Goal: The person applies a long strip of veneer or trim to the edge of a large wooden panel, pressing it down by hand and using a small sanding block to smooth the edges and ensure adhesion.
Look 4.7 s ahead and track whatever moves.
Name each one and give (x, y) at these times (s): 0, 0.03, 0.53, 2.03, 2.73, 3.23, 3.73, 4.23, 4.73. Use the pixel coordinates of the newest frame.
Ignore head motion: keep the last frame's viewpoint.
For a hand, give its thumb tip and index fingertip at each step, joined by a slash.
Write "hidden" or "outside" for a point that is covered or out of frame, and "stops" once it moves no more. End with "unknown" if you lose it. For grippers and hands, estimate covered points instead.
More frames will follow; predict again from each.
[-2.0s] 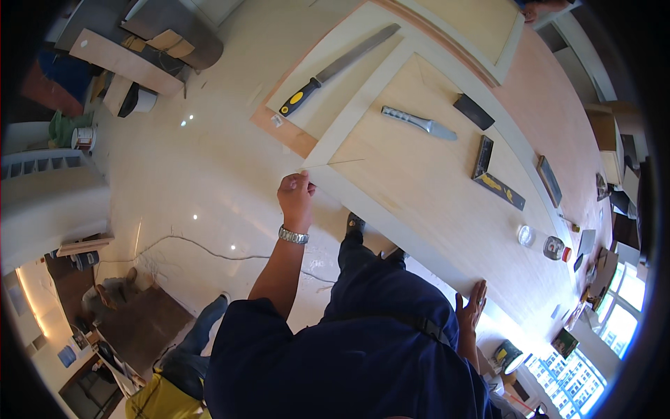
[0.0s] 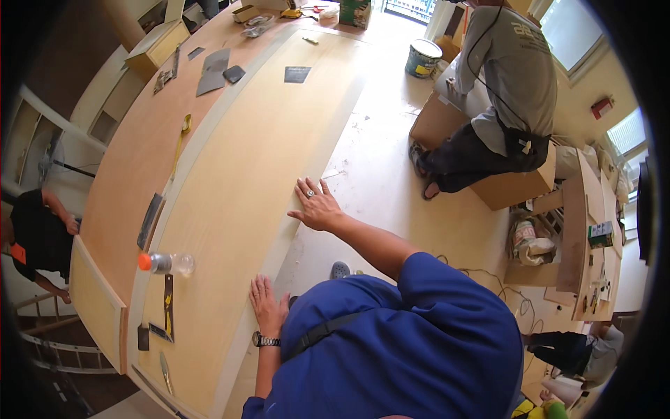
left hand: (286, 295)/(265, 278) (289, 292)/(267, 274) (310, 246)/(291, 224) (299, 263)/(275, 265) (316, 225)/(288, 234) (332, 197)/(300, 208) (340, 177)/(311, 177) (328, 184)/(304, 185) (346, 270)/(335, 283)

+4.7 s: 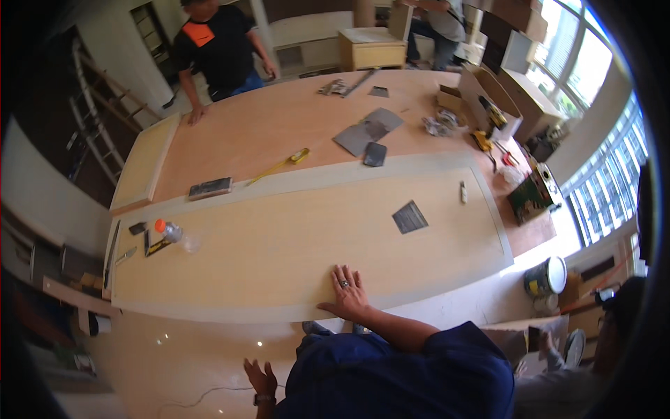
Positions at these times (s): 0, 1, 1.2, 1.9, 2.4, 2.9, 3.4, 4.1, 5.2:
left hand: (268, 364)/(255, 360) (251, 378)/(250, 379) (251, 387)/(251, 388) (249, 371)/(245, 371) (263, 339)/(265, 334) (245, 358)/(246, 352) (240, 289)/(234, 280) (242, 273)/(225, 265) (238, 275)/(223, 267)
right hand: (319, 305)/(337, 271) (304, 305)/(322, 265) (298, 304)/(318, 264) (294, 296)/(314, 267) (298, 295)/(315, 266) (303, 294)/(320, 266) (302, 293)/(315, 268) (392, 229)/(396, 233) (391, 233)/(393, 234)

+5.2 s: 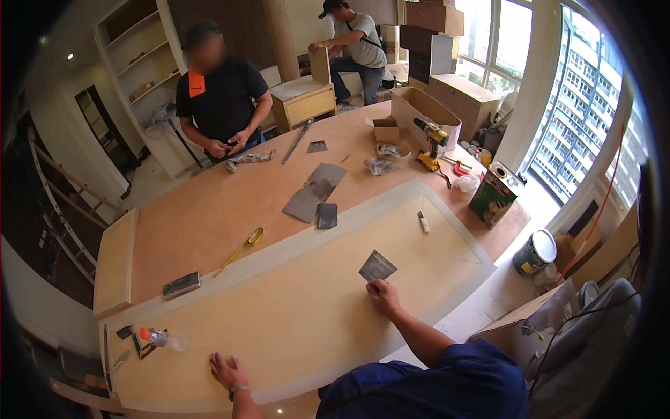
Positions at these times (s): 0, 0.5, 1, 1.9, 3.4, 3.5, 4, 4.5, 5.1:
right hand: (367, 286)/(370, 285) (368, 284)/(370, 284) (321, 160)/(332, 139) (322, 273)/(322, 268) (328, 114)/(329, 89) (331, 117)/(330, 92) (339, 116)/(337, 91) stops

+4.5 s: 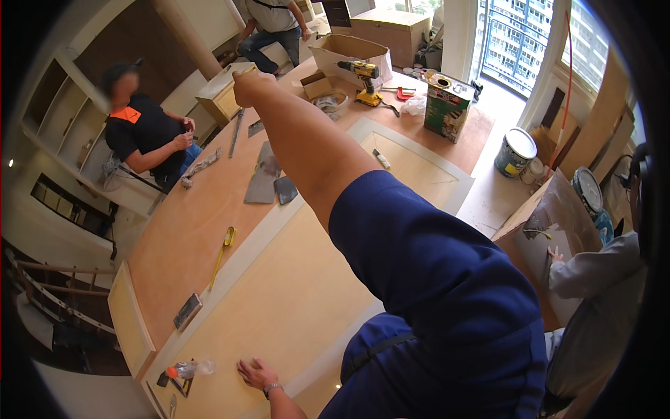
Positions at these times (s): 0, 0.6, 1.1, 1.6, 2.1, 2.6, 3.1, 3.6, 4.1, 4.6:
left hand: (255, 359)/(241, 361) (256, 360)/(241, 362) (256, 360)/(242, 362) (257, 359)/(242, 361) (257, 360)/(243, 362) (257, 360)/(243, 362) (259, 358)/(244, 360) (259, 357)/(244, 360) (260, 360)/(244, 362) (278, 314)/(267, 308)
right hand: (247, 95)/(237, 72) (246, 91)/(239, 69) (272, 111)/(268, 106) (361, 203)/(364, 203) (367, 192)/(369, 196) (325, 55)/(296, 57) (298, 110)/(297, 121) (309, 128)/(307, 140) (259, 38)/(287, 19) (325, 190)/(333, 185)

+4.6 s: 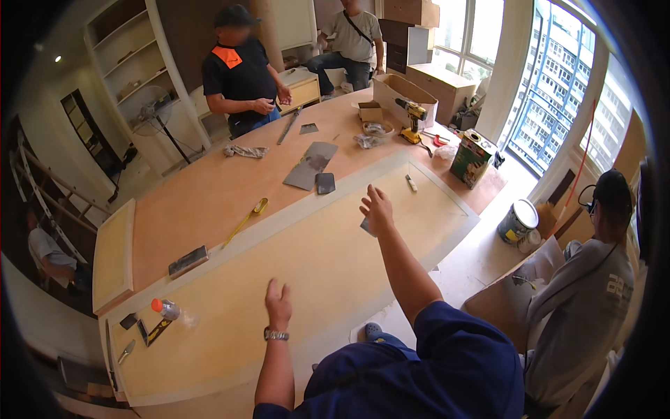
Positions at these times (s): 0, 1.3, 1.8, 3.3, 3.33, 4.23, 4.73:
long sanding block wrapped in gray and red sandpaper: hidden (313, 218) (329, 262) (332, 289) (333, 291) (327, 296) (341, 291)
left hand: (287, 285)/(276, 278) (294, 240)/(281, 239) (290, 300)/(277, 294) (282, 319)/(263, 305) (282, 319)/(263, 305) (278, 321)/(266, 306) (343, 302)/(340, 281)
right hand: (369, 186)/(372, 188) (310, 206)/(312, 206) (333, 250)/(330, 251) (335, 300)/(318, 288) (334, 301)/(318, 288) (327, 304)/(320, 288) (398, 284)/(408, 287)

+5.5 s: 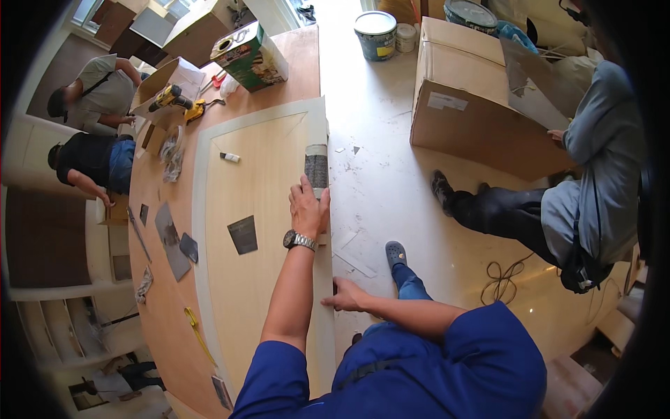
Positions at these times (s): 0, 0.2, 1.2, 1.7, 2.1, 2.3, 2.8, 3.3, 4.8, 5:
long sanding block wrapped in gray and red sandpaper: (316, 189) (314, 156) (283, 182) (286, 183) (283, 189) (281, 185) (315, 130) (314, 132) (324, 130) (321, 131)
left hand: (326, 192)/(302, 177) (324, 157)/(301, 145) (297, 184)/(270, 176) (299, 189)/(270, 178) (297, 193)/(269, 181) (296, 186)/(270, 176) (328, 133)/(303, 123) (329, 129)/(308, 127) (302, 348)/(287, 355) (305, 260)/(289, 255)
right hand: (324, 302)/(329, 292) (323, 304)/(327, 290) (320, 107)/(330, 112) (327, 107)/(333, 114) (323, 110)/(328, 117) (334, 96)/(330, 116) (345, 127)/(323, 151) (343, 124)/(329, 148) (307, 129)/(331, 97) (303, 124)/(318, 96)

